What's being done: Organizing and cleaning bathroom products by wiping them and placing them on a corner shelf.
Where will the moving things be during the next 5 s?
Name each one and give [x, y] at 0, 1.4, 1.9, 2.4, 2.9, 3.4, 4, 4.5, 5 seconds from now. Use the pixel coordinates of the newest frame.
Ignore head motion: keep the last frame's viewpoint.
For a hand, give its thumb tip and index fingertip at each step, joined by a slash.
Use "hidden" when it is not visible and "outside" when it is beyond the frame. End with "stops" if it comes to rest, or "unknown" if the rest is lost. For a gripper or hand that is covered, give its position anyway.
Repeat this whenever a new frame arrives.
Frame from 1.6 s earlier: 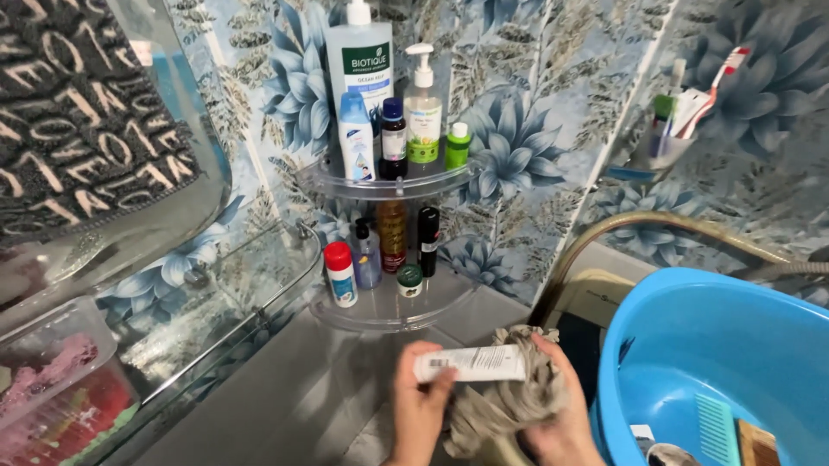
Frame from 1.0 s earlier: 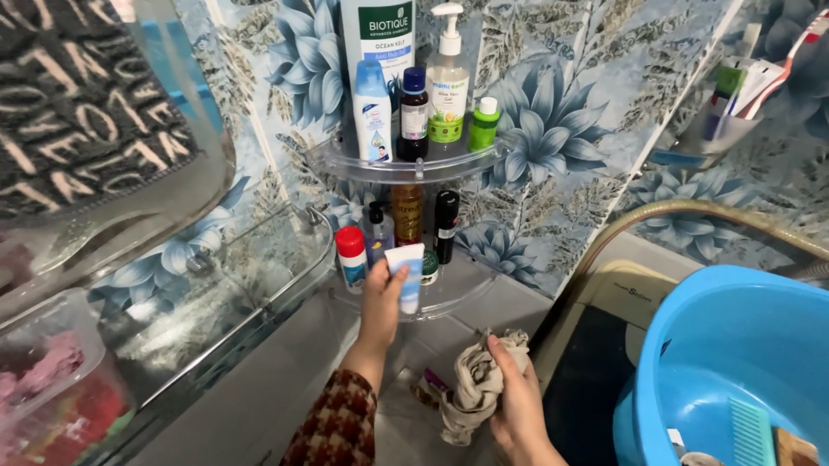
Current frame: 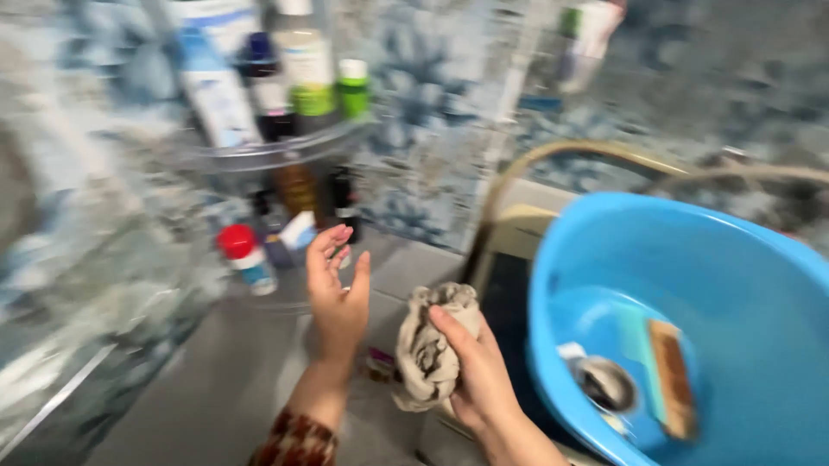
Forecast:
crumpled beige cloth: [431, 344] outside [715, 378] [582, 208] outside outside outside outside outside
small blue-rimmed bowl with black dye brush: [605, 384] [628, 360] [615, 287] [437, 75] outside outside outside outside outside
left hand: [360, 254]/[340, 232] [637, 323]/[649, 344] [600, 254]/[616, 271] [401, 13]/[433, 37] outside outside outside outside outside
right hand: [435, 312]/[435, 300] outside [688, 372]/[670, 284] [543, 149]/[510, 60] outside outside outside outside outside

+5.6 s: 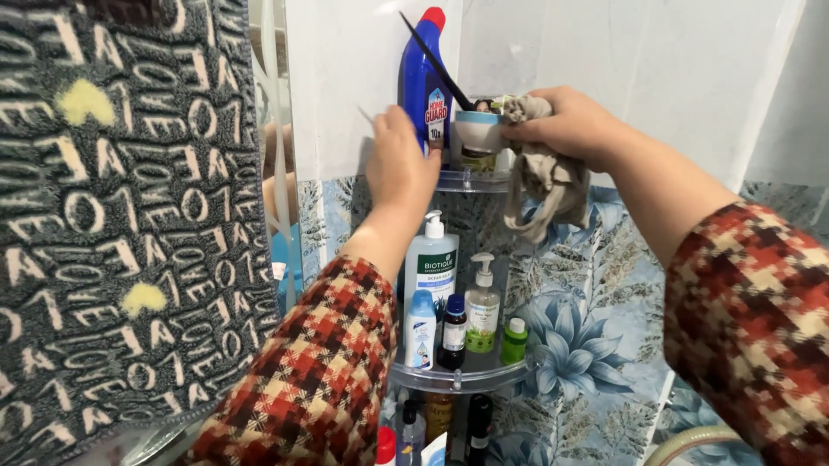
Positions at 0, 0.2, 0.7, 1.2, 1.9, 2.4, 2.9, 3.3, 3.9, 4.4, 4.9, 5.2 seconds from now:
crumpled beige cloth: [541, 171] [594, 181] [612, 188] [628, 188] [628, 200] [626, 201] [606, 196] [572, 189] [566, 190] [557, 190] [685, 297] outside
small blue-rimmed bowl with black dye brush: [478, 131] [523, 136] [539, 148] [557, 146] [554, 156] [551, 156] [535, 152] [499, 153] [486, 163] [483, 164] [483, 164] hidden
blue toilet cleaner bottle with red cap: [425, 91] [438, 81] [438, 81] [438, 81] [438, 81] [438, 81] [438, 81] [437, 73] [460, 78] [443, 99] [443, 99] hidden
hair dye box: [482, 142] [493, 126] [488, 123] [497, 134] [490, 132] [479, 134] [471, 141] [460, 121] [460, 121] [460, 121] [460, 121] hidden
left hand: [434, 152]/[396, 118] [493, 157]/[471, 149] [488, 144]/[469, 133] [490, 136]/[508, 94] [511, 140]/[512, 98] [504, 116]/[500, 93] [500, 116]/[477, 86] [455, 128]/[458, 92] [451, 170]/[434, 141] [449, 192]/[435, 156] [548, 328]/[544, 293] outside
right hand: [490, 147]/[503, 131] [538, 145]/[548, 131] [562, 158]/[565, 144] [584, 155]/[584, 141] [592, 159]/[590, 157] [589, 161]/[588, 158] [569, 156]/[572, 153] [525, 155]/[528, 154] [510, 169]/[513, 153] [526, 154]/[537, 125] [673, 228]/[685, 234] outside

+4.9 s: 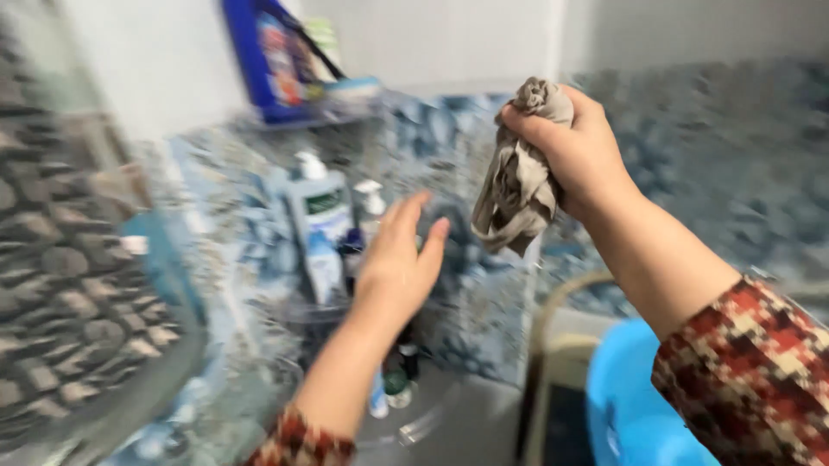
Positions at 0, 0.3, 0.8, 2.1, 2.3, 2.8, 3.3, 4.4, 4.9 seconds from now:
crumpled beige cloth: [521, 168] [674, 379] outside [705, 448] outside [580, 451] [508, 441] outside outside
white and orange Himalaya tube: hidden outside outside [674, 443] [563, 415] [487, 441] [444, 421] [421, 355] [423, 360]
left hand: [434, 223]/[428, 196] [620, 380]/[659, 394] outside [657, 372]/[653, 350] [523, 363]/[529, 351] [452, 455]/[442, 436] [454, 436]/[448, 414] [426, 372]/[422, 351] [421, 409]/[410, 391]
right hand: [503, 115]/[514, 118] [639, 308]/[648, 304] outside [662, 452]/[687, 391] outside/[582, 433] [574, 414]/[559, 405] [497, 409]/[499, 405] [515, 456]/[493, 463] outside/[492, 459]

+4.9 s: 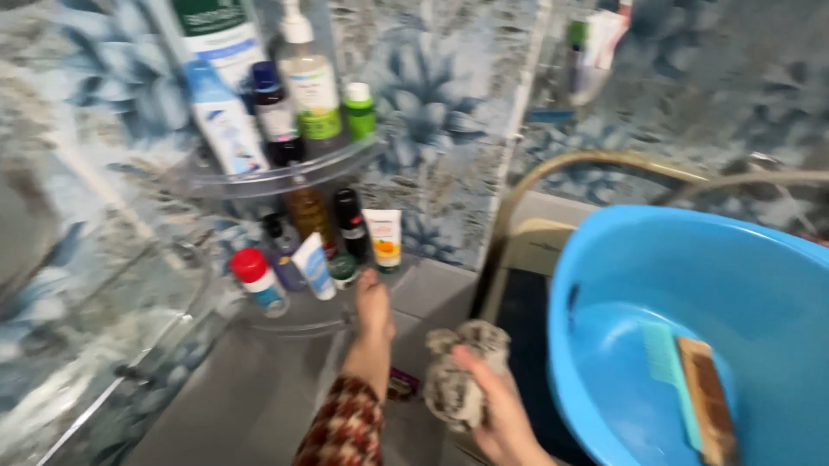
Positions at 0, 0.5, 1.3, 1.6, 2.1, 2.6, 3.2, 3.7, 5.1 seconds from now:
crumpled beige cloth: [462, 373] [718, 419] outside outside outside outside outside outside [436, 361]
small yellowish bottle with tan cap: hidden [696, 462] [696, 462] [696, 462] [696, 462] [696, 462] [670, 442] [699, 424] [406, 288]
brown wooden comb: [706, 399] [700, 402] [693, 407] [701, 405] [662, 391] [659, 385] [660, 395] stops
teal plastic comb: [668, 373] [668, 373] [668, 373] [662, 353] [680, 445] [668, 444] hidden hidden hidden
left hand: [381, 287]/[371, 269] [583, 278]/[601, 233] [703, 426]/[717, 434] [722, 427]/[712, 425] [673, 397]/[665, 383] [657, 381]/[675, 397] [608, 407]/[621, 408] [661, 434]/[681, 433] [382, 321]/[400, 336]
right hand: [458, 354]/[451, 342] [712, 395]/[706, 340] outside outside outside outside outside outside [395, 326]/[403, 311]

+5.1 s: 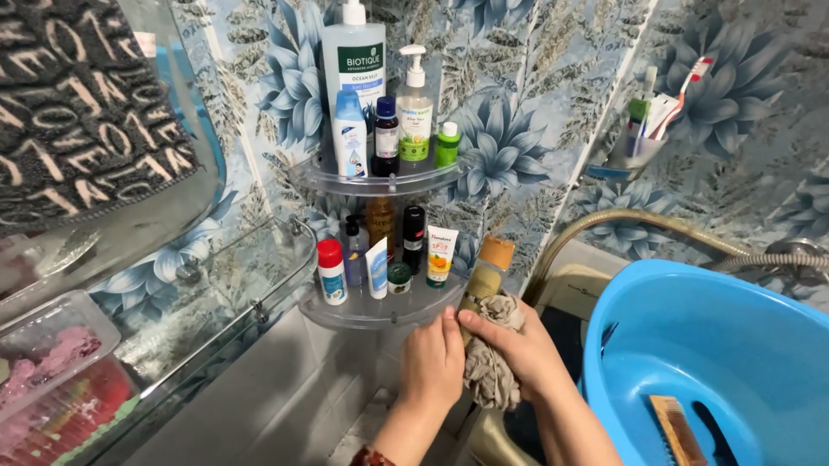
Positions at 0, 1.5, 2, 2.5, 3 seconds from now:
crumpled beige cloth: [492, 349] [483, 394] [483, 387] [522, 357] hidden
small yellowish bottle with tan cap: [486, 278] [419, 265] stops
left hand: [449, 311]/[459, 329] [437, 273]/[415, 263] [437, 273]/[411, 257] [481, 357]/[477, 351] [450, 363]/[453, 344]
right hand: [464, 313]/[469, 305] [470, 363]/[481, 357] [471, 356]/[482, 351] [499, 366]/[554, 341] [478, 358]/[492, 334]

